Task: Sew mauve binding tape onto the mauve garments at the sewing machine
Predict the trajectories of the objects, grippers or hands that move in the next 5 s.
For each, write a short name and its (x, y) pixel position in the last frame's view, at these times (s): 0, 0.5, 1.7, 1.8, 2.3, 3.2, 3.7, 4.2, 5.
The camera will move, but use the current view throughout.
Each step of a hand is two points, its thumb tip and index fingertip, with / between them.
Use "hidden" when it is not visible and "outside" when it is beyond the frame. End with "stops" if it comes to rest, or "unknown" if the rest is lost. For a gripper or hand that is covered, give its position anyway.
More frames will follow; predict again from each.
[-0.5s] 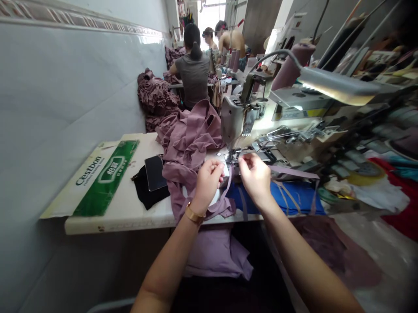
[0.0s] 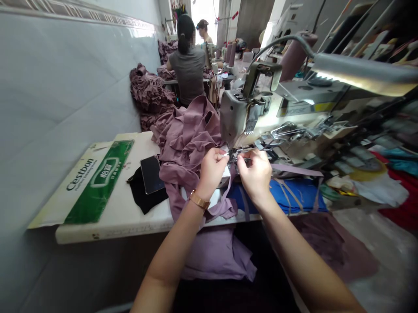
left hand: (228, 157)/(225, 155) (228, 157)/(227, 153) (230, 156)/(231, 157) (230, 156)/(232, 157) (231, 156)/(234, 157) stops

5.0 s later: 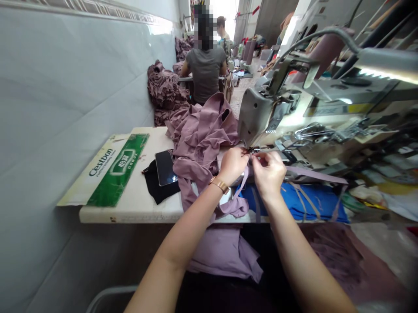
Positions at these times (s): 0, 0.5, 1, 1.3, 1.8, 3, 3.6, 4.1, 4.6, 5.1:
metal tweezers: hidden hidden hidden hidden hidden hidden hidden hidden (366, 179) (313, 215)
thin sewing thread: (251, 155) (250, 154) (251, 159) (255, 161) (287, 149) (278, 164) hidden hidden (276, 236) (271, 242)
left hand: (248, 155)/(251, 157) (246, 155)/(250, 157) (247, 157)/(247, 154) (246, 157)/(241, 153) (300, 125)/(299, 110) (277, 161)/(289, 157) (290, 244)/(291, 247) (285, 246)/(286, 251) (283, 260)/(289, 258) (281, 275)/(295, 270)
right hand: (255, 157)/(253, 157) (254, 156)/(252, 158) (257, 161)/(256, 163) (277, 169)/(275, 172) (265, 187)/(266, 190) (279, 210)/(279, 215) outside (384, 52)/(407, 71) (397, 211)/(380, 211) (287, 220)/(294, 226)

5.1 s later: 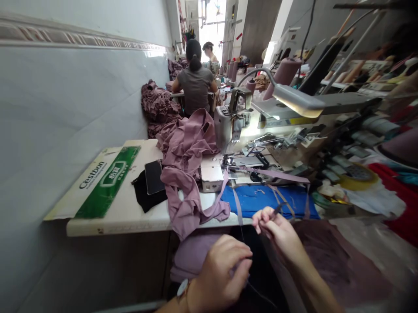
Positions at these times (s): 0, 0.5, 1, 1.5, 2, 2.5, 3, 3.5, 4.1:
metal tweezers: (277, 210) (279, 253) (340, 249) (277, 196) (269, 208) (275, 199) (272, 198) (271, 196) (277, 191)
thin sewing thread: (243, 238) (238, 234) (242, 235) (245, 196) (241, 195) (240, 196) (236, 197) (236, 198) (232, 191)
left hand: (249, 266)/(259, 260) (236, 220)/(239, 213) (236, 253)/(240, 256) (246, 197)/(246, 201) (239, 189)/(239, 202) (237, 195)/(241, 189) (232, 191)/(229, 204) (233, 198)/(236, 201) (222, 184)/(225, 191)
right hand: (257, 217)/(264, 222) (253, 254)/(246, 257) (295, 235)/(283, 224) (252, 203)/(247, 196) (247, 203)/(243, 198) (244, 198)/(242, 201) (241, 201)/(240, 203) (238, 202)/(237, 203) (278, 192)/(267, 185)

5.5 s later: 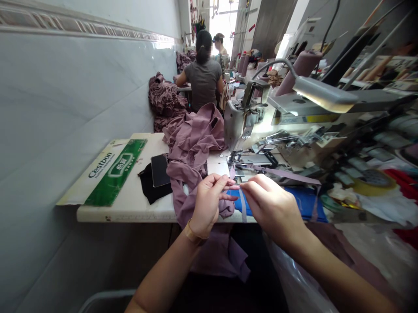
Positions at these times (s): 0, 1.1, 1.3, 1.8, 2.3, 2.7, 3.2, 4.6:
metal tweezers: (243, 186) (251, 174) (251, 171) (245, 168) (242, 168) (241, 167) stops
thin sewing thread: (235, 183) (238, 166) (242, 164) (236, 164) stops
left hand: (228, 174)/(229, 183) (226, 161)/(229, 159) (236, 160)/(233, 163) (227, 162)/(231, 157) (228, 160)/(232, 160) stops
right hand: (246, 189)/(243, 195) (256, 181)/(257, 184) (256, 177)/(256, 179) (250, 169)/(250, 171) (249, 169)/(247, 170) (247, 169)/(246, 170) (246, 168)/(245, 170) (243, 165)/(245, 171)

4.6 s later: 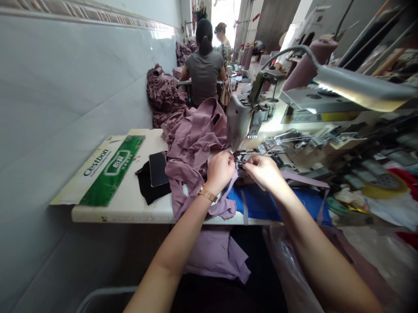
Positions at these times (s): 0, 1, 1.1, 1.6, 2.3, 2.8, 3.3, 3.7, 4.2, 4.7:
metal tweezers: (242, 164) (241, 165) (241, 165) (242, 165) (242, 165) (242, 165) (242, 165) (242, 165) (242, 165) (261, 178)
thin sewing thread: (237, 162) (237, 162) (237, 162) (237, 162) (236, 162) (237, 162) (236, 162) (237, 162) (236, 163) (247, 181)
left hand: (230, 160)/(234, 160) (230, 160)/(233, 161) (230, 160)/(234, 161) (230, 160)/(234, 161) (230, 160)/(234, 161) (230, 160)/(234, 161) (230, 160)/(234, 161) (230, 160)/(234, 161) (229, 160)/(233, 159) (245, 183)/(246, 185)
right hand: (246, 166)/(248, 172) (245, 166)/(248, 171) (245, 166)/(248, 171) (245, 165)/(249, 171) (245, 166)/(249, 171) (246, 165)/(249, 171) (245, 166)/(248, 171) (246, 166)/(248, 171) (247, 168)/(249, 172) (264, 182)/(267, 187)

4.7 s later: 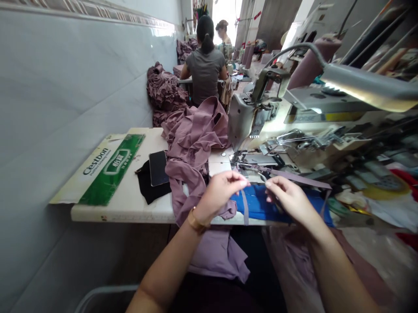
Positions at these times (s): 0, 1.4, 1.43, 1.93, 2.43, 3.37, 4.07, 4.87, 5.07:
metal tweezers: (263, 178) (303, 216) (305, 213) (296, 205) (296, 209) hidden (258, 202) stops
thin sewing thread: (248, 181) hidden hidden (274, 193) (266, 192) (250, 190) (243, 190) (242, 187) (243, 186)
left hand: (247, 183)/(247, 185) (289, 250)/(292, 255) (293, 242)/(297, 247) (266, 189)/(265, 193) (266, 186)/(262, 201) (250, 188)/(246, 199) (243, 180)/(236, 191) (241, 174)/(237, 188) (242, 173)/(237, 187)
right hand: (266, 182)/(268, 188) (293, 216)/(273, 211) (291, 212)/(271, 208) (269, 198)/(272, 186) (269, 198)/(267, 196) unknown

